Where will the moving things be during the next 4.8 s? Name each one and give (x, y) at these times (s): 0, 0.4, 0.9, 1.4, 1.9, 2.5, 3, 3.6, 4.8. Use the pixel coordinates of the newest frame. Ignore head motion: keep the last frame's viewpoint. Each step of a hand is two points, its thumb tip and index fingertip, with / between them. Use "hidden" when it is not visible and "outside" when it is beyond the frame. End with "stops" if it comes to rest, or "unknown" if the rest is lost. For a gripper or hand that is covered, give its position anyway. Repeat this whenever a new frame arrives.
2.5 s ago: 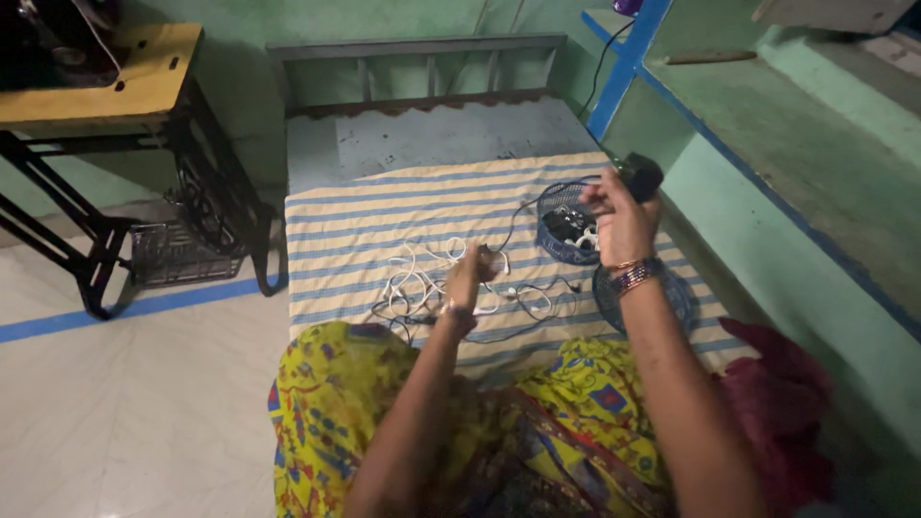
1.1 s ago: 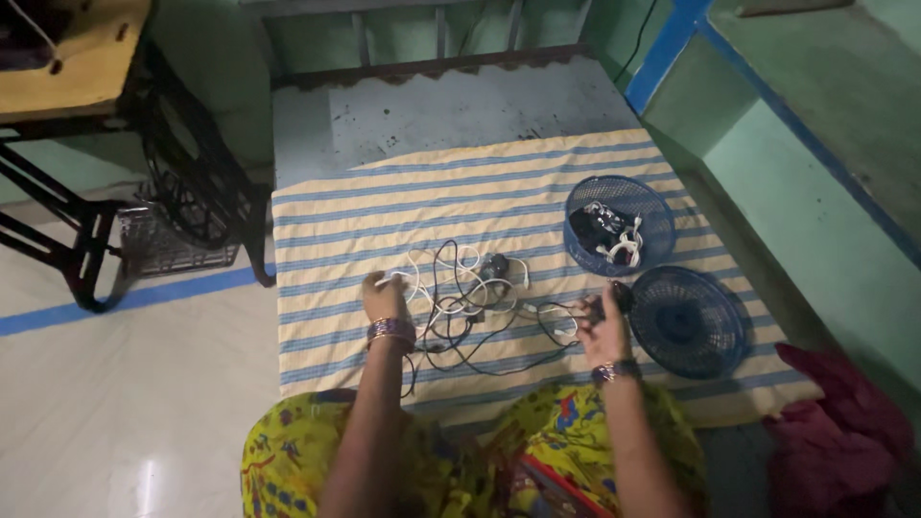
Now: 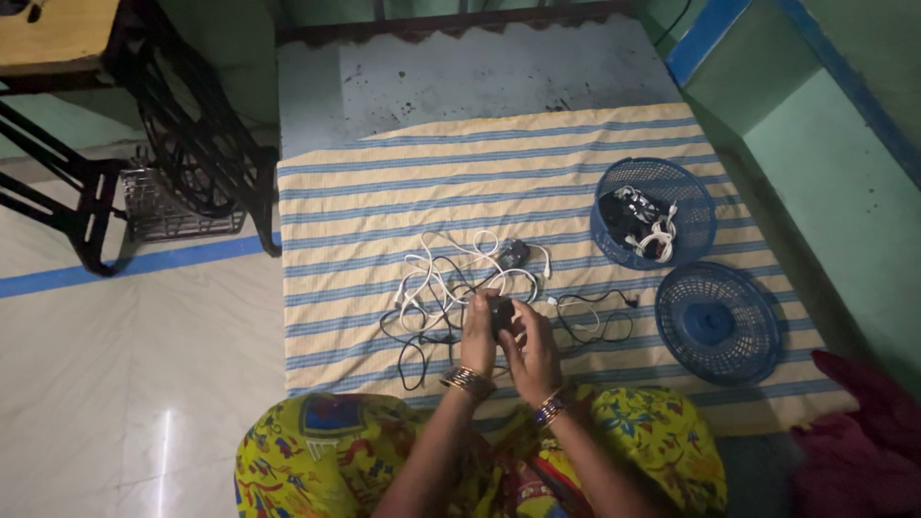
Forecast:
black charger with cord: (499, 314) (521, 311) (533, 321) (529, 330) (496, 319) (513, 300) (515, 311) (469, 294) (504, 340)
left hand: (476, 301)/(497, 297) (521, 324)/(507, 283) (528, 337)/(539, 297) (522, 344)/(525, 303) (482, 303)/(474, 303) (517, 307)/(496, 288) (506, 304)/(519, 303) (448, 284)/(465, 279) (501, 314)/(512, 344)
right hand: (503, 329)/(517, 299) (542, 295)/(522, 295) (547, 295)/(535, 302) (536, 300)/(520, 303) (499, 311)/(499, 315) (535, 297)/(518, 293) (522, 313)/(528, 291) (486, 340)/(483, 313) (528, 327)/(518, 315)

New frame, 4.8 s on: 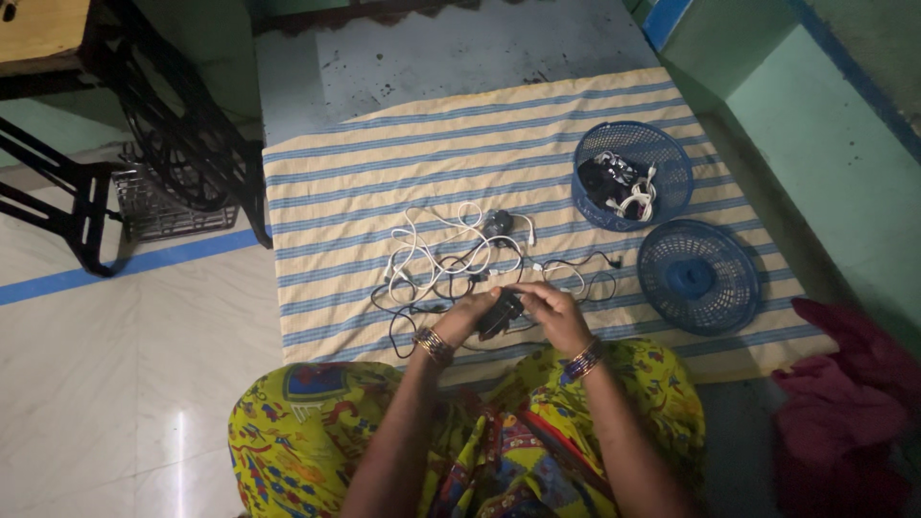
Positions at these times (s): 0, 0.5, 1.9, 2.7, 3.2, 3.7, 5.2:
black charger with cord: (499, 312) (497, 310) (490, 295) (504, 312) (503, 314) (511, 283) (517, 317)
left hand: (495, 287)/(508, 316) (494, 290)/(502, 310) (495, 298)/(490, 274) (504, 314)/(518, 287) (494, 312)/(519, 286) (492, 290)/(484, 277) (512, 316)/(523, 299)

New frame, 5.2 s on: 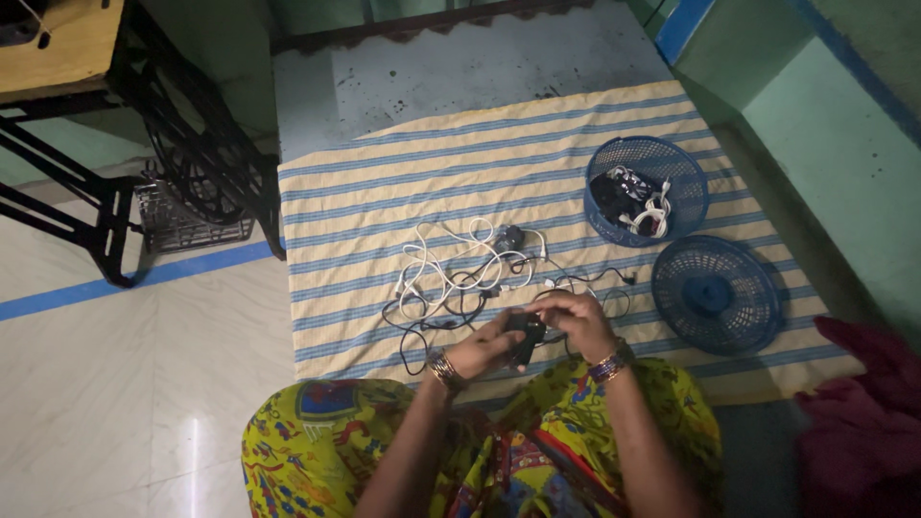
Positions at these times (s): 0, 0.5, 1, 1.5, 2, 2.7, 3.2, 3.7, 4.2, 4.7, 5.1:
black charger with cord: (525, 335) (509, 333) (510, 318) (501, 309) (497, 309) (514, 331) (514, 338) (507, 332) (505, 314) (490, 309) (475, 313)
left hand: (520, 334)/(531, 317) (506, 331)/(508, 291) (503, 328)/(495, 282) (488, 300)/(495, 296) (505, 313)/(497, 288) (514, 339)/(529, 305) (513, 342)/(525, 303) (503, 346)/(497, 283) (504, 321)/(480, 274) (475, 280)/(496, 292) (461, 278)/(473, 298)
right hand: (540, 313)/(531, 308) (531, 311)/(519, 317) (534, 315)/(518, 302) (513, 327)/(514, 300) (512, 333)/(515, 318) (534, 324)/(535, 313) (534, 319)/(531, 310) (524, 326)/(511, 311) (531, 315)/(525, 298) (501, 328)/(505, 315) (490, 345)/(487, 337)

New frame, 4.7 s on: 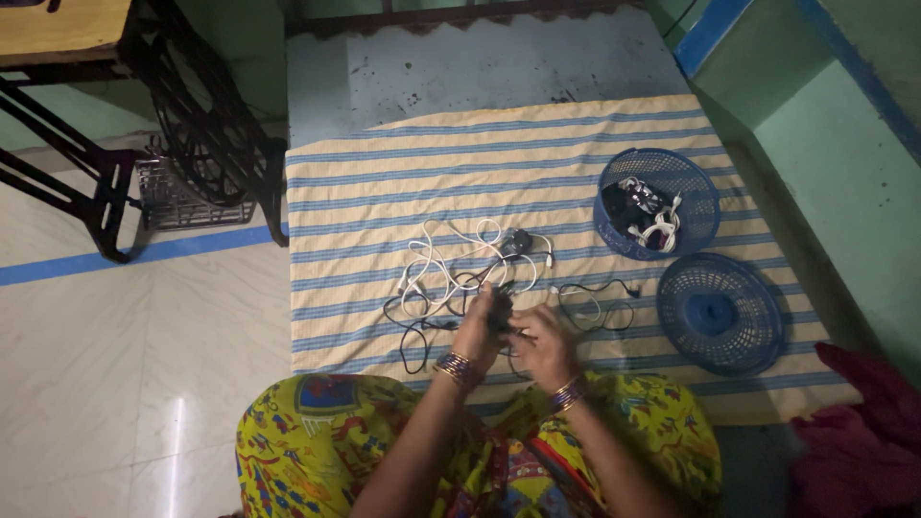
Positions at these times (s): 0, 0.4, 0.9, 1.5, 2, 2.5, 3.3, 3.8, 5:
black charger with cord: (498, 311) (483, 313) (476, 309) (372, 277) (425, 294) (454, 297) (495, 317) (509, 337) (495, 305)
left hand: (485, 280)/(505, 294) (470, 277)/(480, 297) (500, 305)/(484, 317) (392, 252)/(388, 259) (400, 264)/(420, 276) (427, 266)/(452, 281) (495, 292)/(502, 297) (519, 317)/(524, 319) (503, 300)/(503, 304)
right hand: (509, 331)/(514, 318) (497, 347)/(494, 339) (518, 336)/(518, 331) (552, 312)/(555, 294) (555, 316)/(554, 292) (469, 339)/(477, 338) (521, 330)/(527, 326) (532, 326)/(536, 316) (509, 322)/(507, 320)

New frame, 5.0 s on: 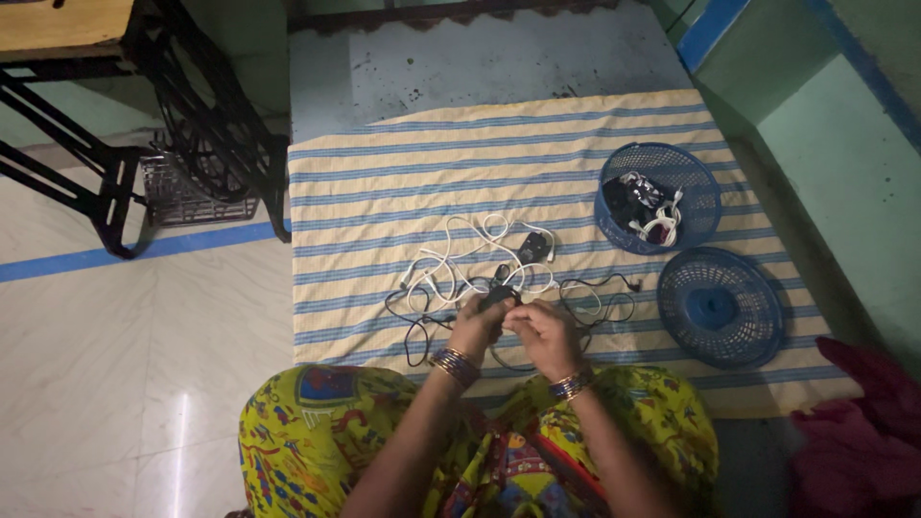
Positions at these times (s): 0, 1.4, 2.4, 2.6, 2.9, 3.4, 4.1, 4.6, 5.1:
black charger with cord: (497, 302) (480, 290) (524, 333) (526, 336) (525, 334) (530, 334) (516, 311) (491, 301) (499, 299)
left hand: (505, 298)/(505, 301) (491, 294)/(480, 275) (529, 351)/(526, 311) (528, 352)/(527, 312) (526, 330)/(529, 310) (531, 333)/(528, 313) (510, 310)/(516, 304) (487, 300)/(486, 290) (506, 298)/(492, 282)
right hand: (511, 319)/(509, 317) (531, 329)/(526, 325) (540, 321)/(528, 318) (543, 321)/(528, 319) (542, 306)/(536, 315) (546, 306)/(532, 317) (539, 300)/(535, 305) (504, 328)/(512, 310) (523, 317)/(524, 315)

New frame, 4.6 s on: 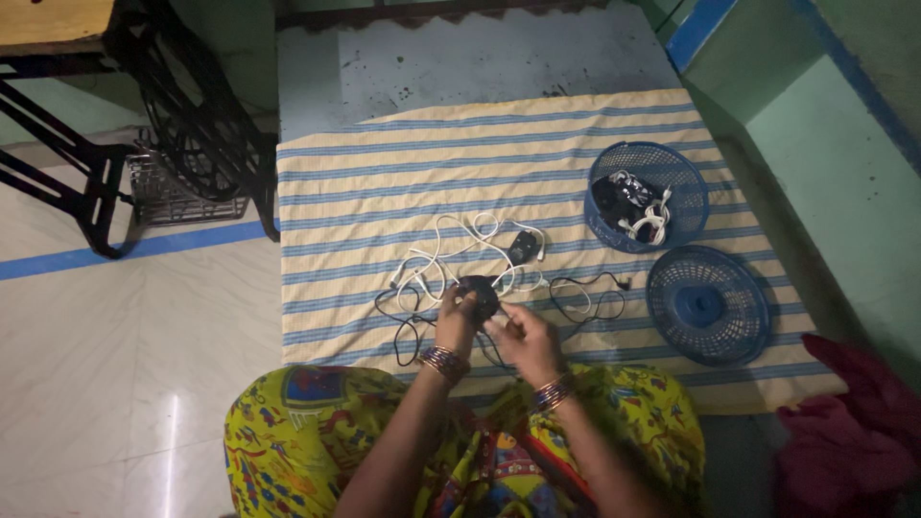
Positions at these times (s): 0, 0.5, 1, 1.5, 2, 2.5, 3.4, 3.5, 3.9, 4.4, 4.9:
black charger with cord: (479, 298) (486, 296) (484, 296) (484, 294) (500, 330) (511, 338) (486, 323) (476, 319) (446, 307) (462, 297) (470, 302)
left hand: (475, 297)/(474, 287) (494, 295)/(480, 279) (494, 306)/(484, 274) (492, 313)/(486, 275) (499, 345)/(514, 312) (525, 364)/(522, 326) (491, 310)/(492, 299) (477, 302)/(479, 291) (439, 282)/(440, 283) (483, 292)/(465, 287) (489, 289)/(483, 294)
right hand: (491, 325)/(499, 307) (510, 314)/(512, 311) (505, 315)/(500, 325) (513, 325)/(514, 322) (520, 326)/(526, 319) (523, 326)/(528, 323) (516, 318)/(509, 318) (509, 322)/(501, 324) (470, 338)/(467, 331) (485, 345)/(483, 344) (484, 351)/(488, 350)

